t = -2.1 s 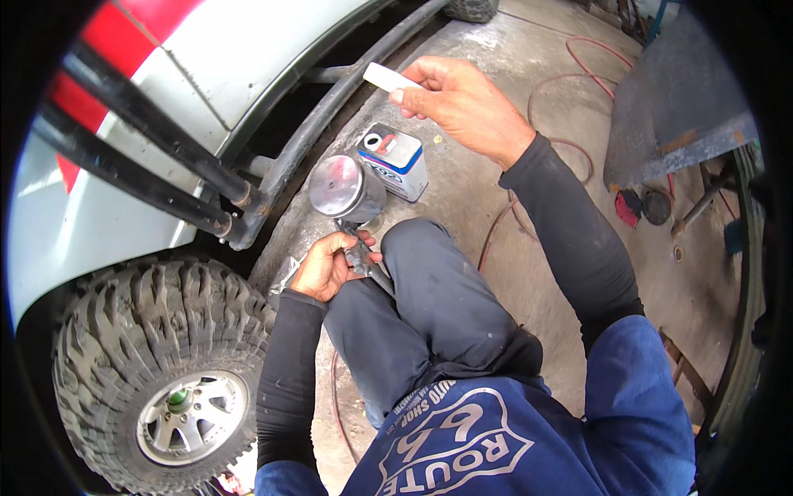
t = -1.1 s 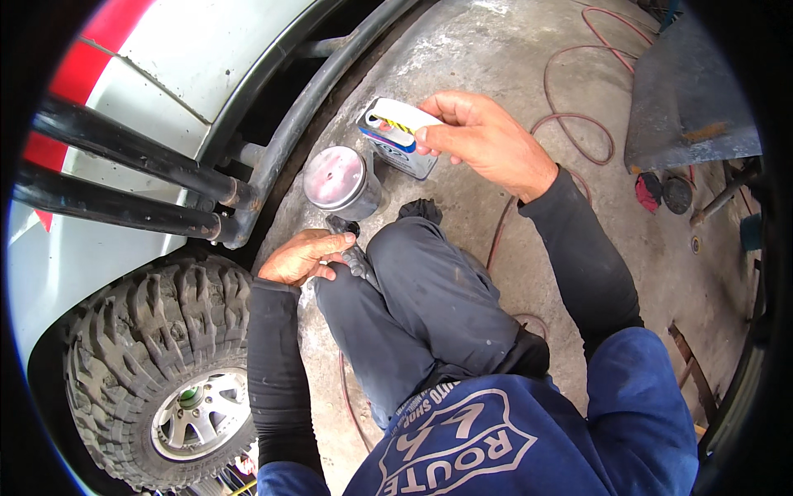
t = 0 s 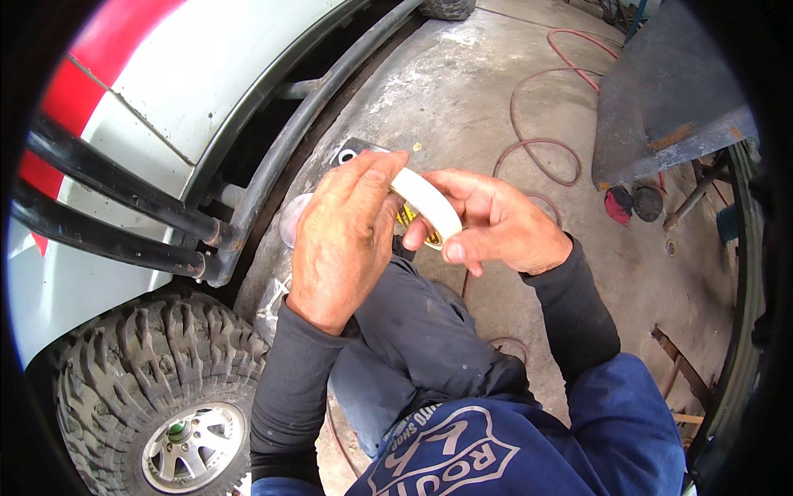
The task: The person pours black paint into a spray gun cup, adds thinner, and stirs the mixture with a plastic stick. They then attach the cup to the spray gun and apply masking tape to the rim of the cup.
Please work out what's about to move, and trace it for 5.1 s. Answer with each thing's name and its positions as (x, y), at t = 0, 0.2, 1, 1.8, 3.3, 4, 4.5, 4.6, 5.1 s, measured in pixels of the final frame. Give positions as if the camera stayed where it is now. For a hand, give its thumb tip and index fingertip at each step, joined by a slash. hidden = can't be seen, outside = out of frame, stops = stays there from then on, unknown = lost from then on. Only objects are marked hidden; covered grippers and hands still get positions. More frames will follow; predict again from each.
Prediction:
roll of white masking tape: (424, 208) (419, 203) (424, 202) (407, 190) (389, 248) (375, 260) (369, 255) (368, 256) (371, 246)
left hand: (389, 200)/(401, 156) (382, 184)/(390, 146) (390, 212)/(398, 172) (411, 238)/(390, 212) (370, 282)/(358, 250) (361, 294)/(346, 265) (358, 289)/(342, 273) (357, 289)/(340, 270) (346, 284)/(331, 265)
right hand: (443, 253)/(404, 192) (446, 260)/(416, 192) (436, 260)/(420, 233) (415, 253)/(404, 213) (381, 309)/(380, 286) (377, 321)/(373, 303) (376, 316)/(372, 300) (375, 316)/(369, 299) (383, 310)/(369, 287)

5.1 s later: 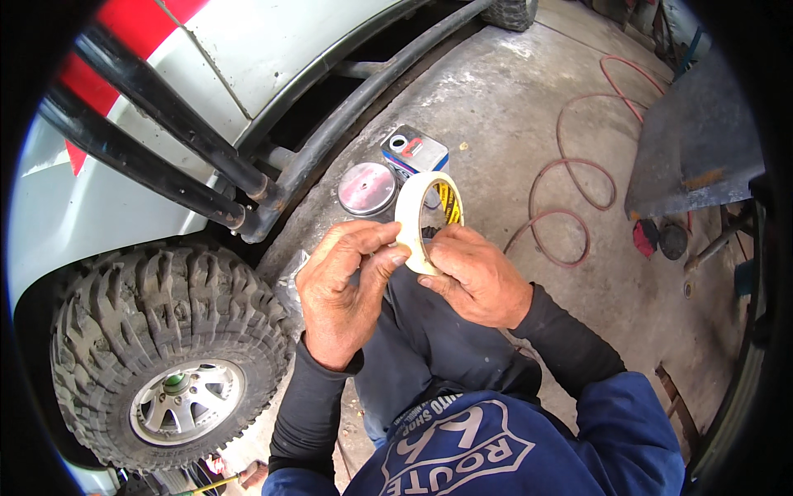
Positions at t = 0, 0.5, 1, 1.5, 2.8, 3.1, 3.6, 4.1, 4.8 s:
roll of white masking tape: (429, 221) (429, 206) (430, 209) (446, 221) (447, 113) (429, 124) (420, 170) (429, 184) (474, 121)
left hand: (400, 252)/(390, 230) (387, 243)/(378, 237) (386, 240)/(380, 233) (392, 255)/(376, 210) (323, 192)/(329, 189) (332, 196)/(336, 195) (356, 198)/(351, 194) (350, 199)/(351, 190) (296, 194)/(297, 198)
right hand: (425, 287)/(417, 261) (427, 270)/(424, 243) (433, 274)/(426, 247) (453, 260)/(450, 236) (445, 106)/(432, 127) (425, 119)/(414, 140) (396, 141)/(387, 152) (406, 148)/(401, 160) (454, 104)/(451, 109)

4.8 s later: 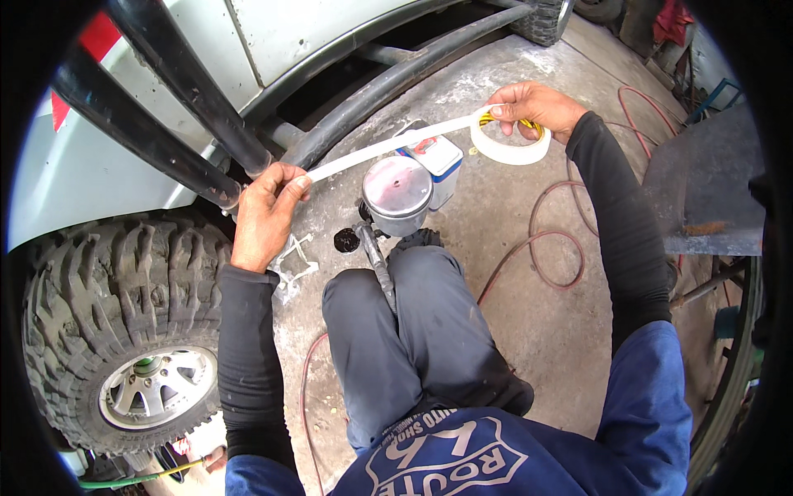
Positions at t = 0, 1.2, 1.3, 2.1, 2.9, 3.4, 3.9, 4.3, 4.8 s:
roll of white masking tape: (511, 134) (516, 230) (503, 248) (421, 280) (394, 281) (358, 273) (343, 246) (329, 244) (335, 159)
left hand: (303, 179)/(303, 183) (351, 234)/(347, 229) (357, 233)/(352, 229) (358, 233)/(353, 213) (359, 219)/(355, 216) (332, 269)/(326, 243) (309, 247)/(316, 230) (380, 239)/(371, 196) (405, 242)/(394, 184)
right hand: (490, 112)/(483, 115) (511, 196)/(500, 198) (503, 216)/(492, 212) (438, 266)/(431, 244) (413, 275)/(406, 243) (419, 256)/(411, 220) (324, 238)/(308, 230) (309, 238)/(297, 240) (320, 147)/(309, 152)

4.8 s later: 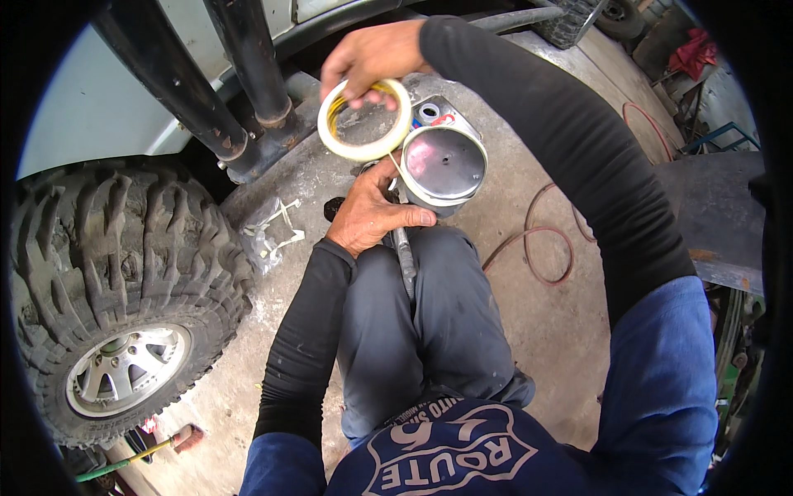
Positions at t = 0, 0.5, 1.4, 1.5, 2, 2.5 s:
roll of white masking tape: (364, 118) (520, 138) (401, 256) (366, 247) (309, 153) (351, 107)
left hand: (438, 223)/(425, 157) (433, 219)/(419, 153) (364, 258)/(355, 224) (329, 252)/(322, 219) (266, 160)/(265, 154) (454, 215)/(392, 168)
right hand: (351, 101)/(334, 105) (509, 119)/(487, 108) (459, 273)/(449, 223) (482, 230)/(473, 199) (298, 145)/(289, 134) (330, 99)/(324, 103)

